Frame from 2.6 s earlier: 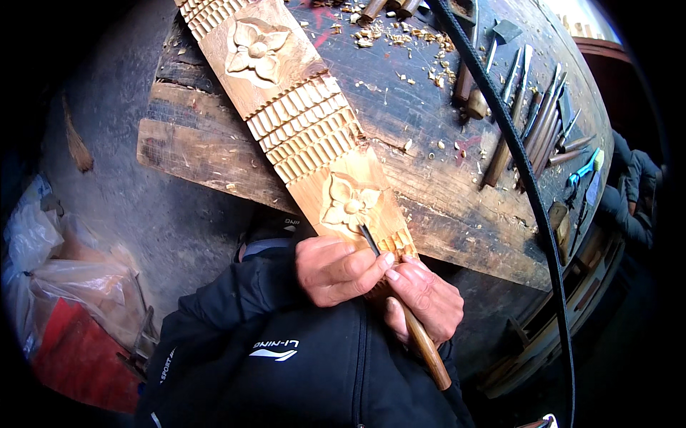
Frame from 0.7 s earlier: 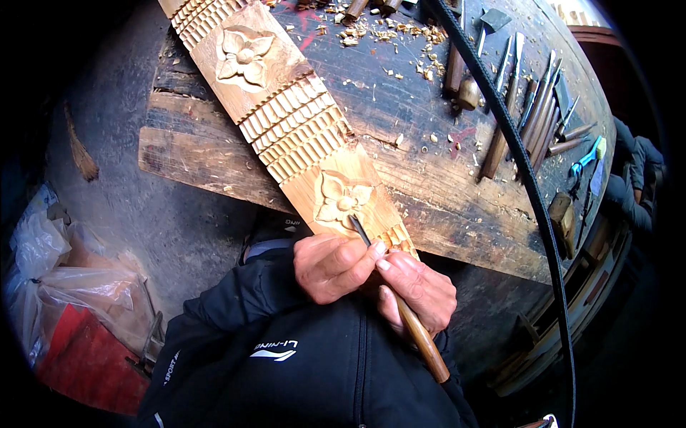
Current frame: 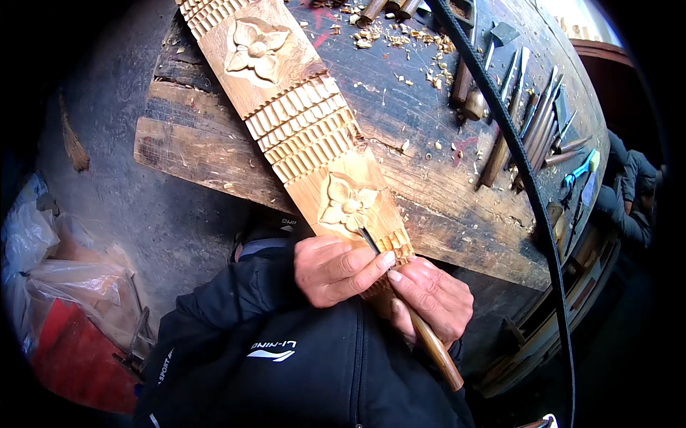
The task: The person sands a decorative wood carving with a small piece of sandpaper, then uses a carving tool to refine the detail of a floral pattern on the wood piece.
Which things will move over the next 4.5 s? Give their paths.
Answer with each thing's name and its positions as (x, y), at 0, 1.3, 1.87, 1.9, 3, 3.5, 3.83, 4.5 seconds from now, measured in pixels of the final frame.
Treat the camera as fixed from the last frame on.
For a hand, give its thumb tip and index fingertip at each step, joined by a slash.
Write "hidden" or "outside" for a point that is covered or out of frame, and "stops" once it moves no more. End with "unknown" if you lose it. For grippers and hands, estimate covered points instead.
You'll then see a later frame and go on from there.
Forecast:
wood-handled carving chisel: (411, 309) (403, 318) (406, 307) (406, 306) (404, 293) (413, 318) (413, 306) (408, 301)
left hand: (367, 271)/(390, 258) (368, 271)/(384, 250) (366, 268)/(382, 249) (365, 268)/(382, 249) (365, 262)/(384, 244) (358, 268)/(383, 262) (353, 281)/(359, 254) (367, 267)/(389, 260)
right hand: (393, 294)/(393, 273) (384, 288)/(388, 263) (385, 284)/(389, 262) (385, 284)/(388, 262) (382, 282)/(387, 260) (400, 320)/(400, 293) (401, 312)/(410, 279) (394, 292)/(398, 263)

